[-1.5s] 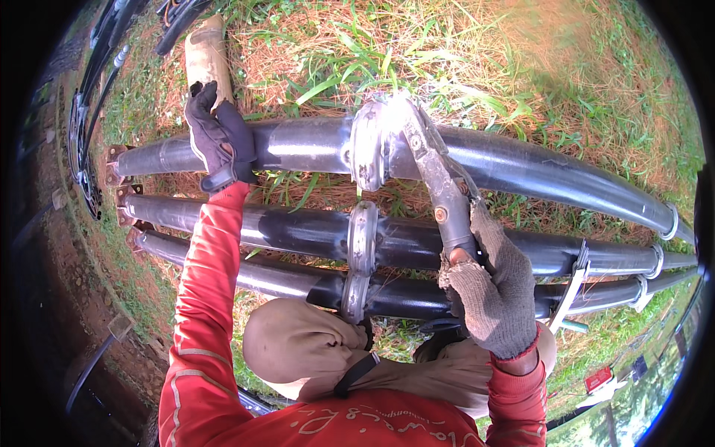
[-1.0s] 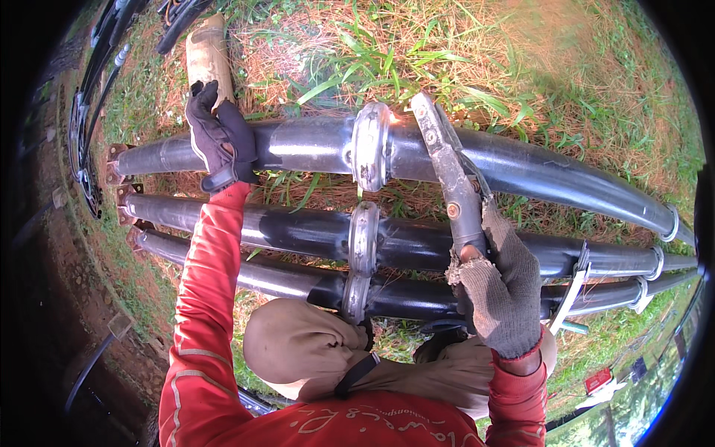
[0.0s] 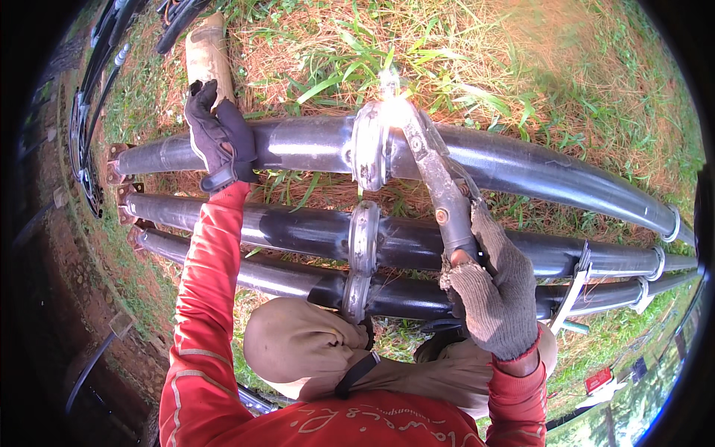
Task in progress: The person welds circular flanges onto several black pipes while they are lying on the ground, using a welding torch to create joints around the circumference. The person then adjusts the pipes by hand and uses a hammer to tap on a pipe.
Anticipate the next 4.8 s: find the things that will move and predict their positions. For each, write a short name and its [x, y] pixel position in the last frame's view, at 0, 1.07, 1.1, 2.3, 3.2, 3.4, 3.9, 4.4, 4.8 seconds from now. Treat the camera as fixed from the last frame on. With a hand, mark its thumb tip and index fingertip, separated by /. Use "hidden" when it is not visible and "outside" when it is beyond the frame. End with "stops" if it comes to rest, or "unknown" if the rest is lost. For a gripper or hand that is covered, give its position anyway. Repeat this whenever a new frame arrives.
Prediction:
welding electrode holder: [442, 198] [445, 198] [445, 198] [469, 180] [442, 195] [451, 196] [506, 202] outside [548, 440]
right hand: [457, 262]/[469, 203] [451, 268]/[471, 213] [450, 268]/[471, 213] [476, 246]/[485, 195] [451, 259]/[470, 210] [458, 252]/[474, 206] [476, 271]/[495, 221] outside/[587, 431] [539, 429]/[541, 427]

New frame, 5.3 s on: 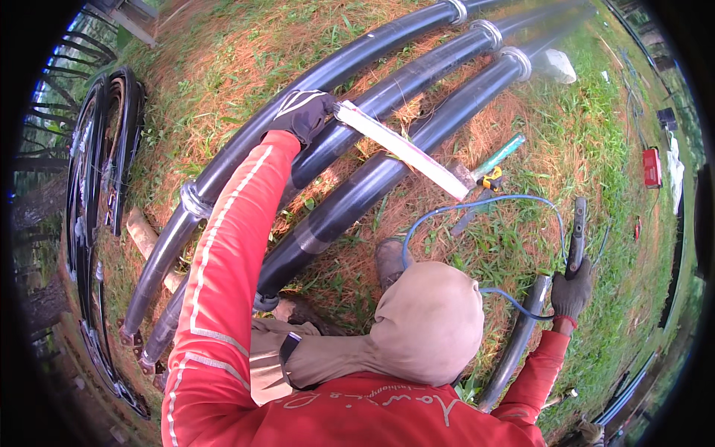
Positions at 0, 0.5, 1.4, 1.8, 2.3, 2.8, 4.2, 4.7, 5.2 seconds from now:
welding electrode holder: [578, 240] [552, 248] [536, 232] [518, 225] [489, 201] [524, 225] [516, 263] stops
thin welding rod: hidden hidden [246, 184] [355, 219] hidden hidden [459, 200] [453, 210] [457, 221]
left hand: [324, 111]/[330, 106] [306, 101]/[314, 95] [171, 149]/[176, 133] [326, 212]/[352, 199] [430, 159]/[435, 130] [390, 189]/[408, 171] [432, 201]/[469, 195] [438, 208]/[477, 197] [451, 225]/[483, 215]
right hand: [561, 274]/[580, 261] [535, 272]/[553, 258] [522, 261]/[542, 238] [505, 257]/[528, 226] [447, 246]/[466, 190] [484, 253]/[501, 221] [515, 272]/[547, 241] [518, 269]/[551, 237] [518, 269]/[539, 248]

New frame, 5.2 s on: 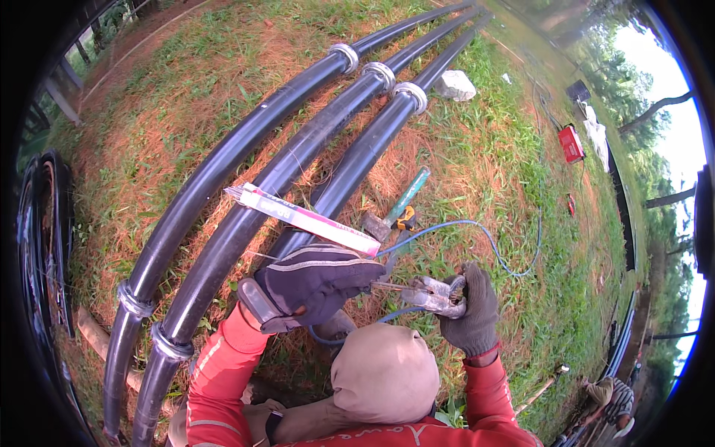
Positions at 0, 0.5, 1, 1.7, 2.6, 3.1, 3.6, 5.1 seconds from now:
welding electrode holder: [439, 298] [470, 251] hidden hidden hidden hidden hidden hidden
black pipe with flanges: [223, 160] [223, 160] [223, 160] [216, 194] [209, 200] [213, 210] [215, 209] [210, 195]
left hand: [353, 289]/[381, 272] [322, 217]/[313, 139] [119, 297]/[90, 262] [136, 337]/[121, 315] [130, 338]/[107, 306] [126, 340]/[107, 323] [140, 350]/[121, 322] [124, 335]/[110, 319]
right hand: [444, 301]/[457, 276] [447, 285]/[448, 265] [405, 251]/[413, 226] [200, 213]/[161, 190] [182, 223]/[158, 202] [179, 233]/[152, 220] [192, 229]/[170, 212] [422, 227]/[423, 205]

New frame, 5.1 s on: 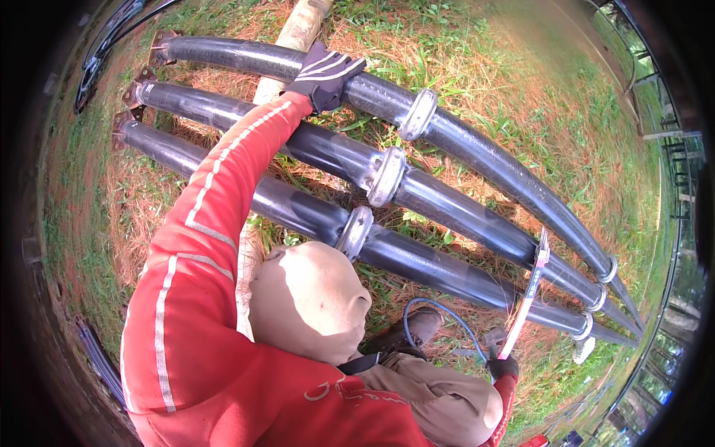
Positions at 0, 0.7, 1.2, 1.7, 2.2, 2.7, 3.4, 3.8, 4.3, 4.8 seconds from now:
black pipe with flanges: [492, 165] [498, 160] [509, 171] [509, 168] [521, 178] [505, 167] [510, 171] [515, 178] [498, 166] [581, 290]
green-handled hammer: [495, 346] [583, 265] [461, 132] [456, 134] [502, 155] [451, 130] [452, 122] [464, 124] [521, 227] [467, 355]
left hand: [344, 83]/[364, 63] [344, 84]/[364, 58] [341, 100]/[359, 72] [335, 93]/[353, 71] [345, 92]/[360, 70] [339, 89]/[359, 67] [339, 87]/[358, 63] [340, 90]/[360, 64] [338, 95]/[359, 61] [370, 100]/[392, 57]
right hand: [488, 364]/[502, 357] [566, 278]/[570, 274] [456, 149]/[472, 136] [440, 146]/[444, 141] [469, 151]/[480, 154] [445, 140]/[457, 137] [446, 132]/[464, 115] [443, 143]/[457, 132] [509, 263]/[527, 225] [447, 375]/[470, 355]

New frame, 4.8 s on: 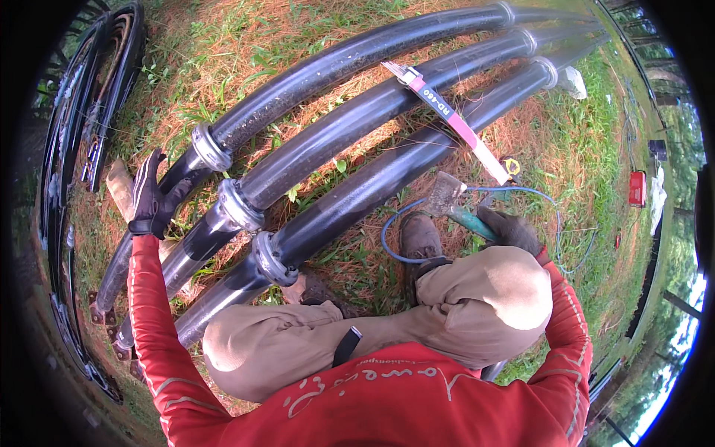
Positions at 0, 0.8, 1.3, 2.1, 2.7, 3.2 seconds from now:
green-handled hammer: [467, 219] [489, 210] stops
pink and white electrode box: [452, 120] [472, 129] [481, 128] [464, 126] [443, 117] [448, 106]
thin welding rod: hidden hidden hidden hidden [359, 88] [275, 50]
left hand: [185, 182]/[159, 148] [392, 79]/[386, 78] [374, 90]/[376, 84] [364, 88]/[364, 81] [351, 76]/[354, 67] [191, 55]/[196, 49]
right hand: [482, 246]/[480, 210] [474, 244]/[473, 222] [498, 165]/[515, 145] [461, 140]/[465, 123] [463, 142]/[468, 123] [466, 140]/[472, 123]

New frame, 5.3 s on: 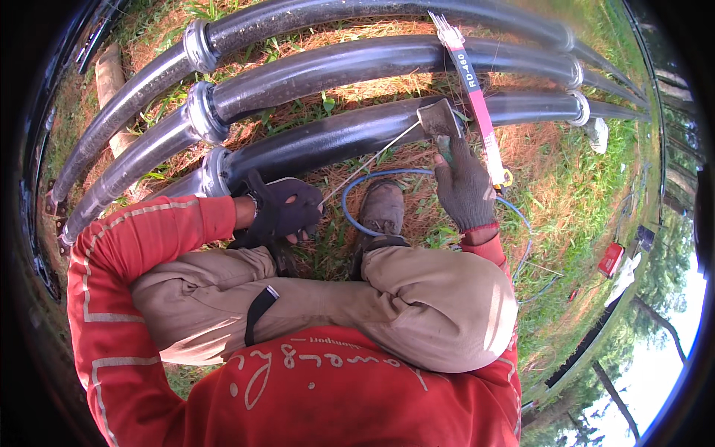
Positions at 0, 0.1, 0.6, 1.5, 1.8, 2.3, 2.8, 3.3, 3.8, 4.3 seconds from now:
green-handled hammer: [446, 143] [451, 140] [437, 147] [430, 165] [422, 172] [425, 156] [461, 160] [437, 139] [430, 146] [422, 147]
thin welding rod: [366, 164] [369, 162] [368, 158] [376, 171] [378, 176] [403, 128] [376, 156] [368, 157] [372, 157] [385, 135]
left hand: [315, 214]/[322, 217] [319, 213]/[318, 216] [329, 190]/[335, 194] [339, 197]/[344, 193] [330, 177]/[350, 151] [362, 192]/[375, 169] [333, 208]/[342, 207] [320, 218]/[332, 210] [323, 207]/[333, 200] [341, 195]/[349, 189]
right hand: [442, 157]/[452, 132] [440, 155]/[451, 132] [429, 162]/[445, 127] [423, 180]/[440, 138] [399, 197]/[406, 168] [391, 172]/[400, 152] [439, 155]/[449, 149] [436, 152]/[450, 127] [428, 162]/[438, 135] [419, 166]/[430, 135]

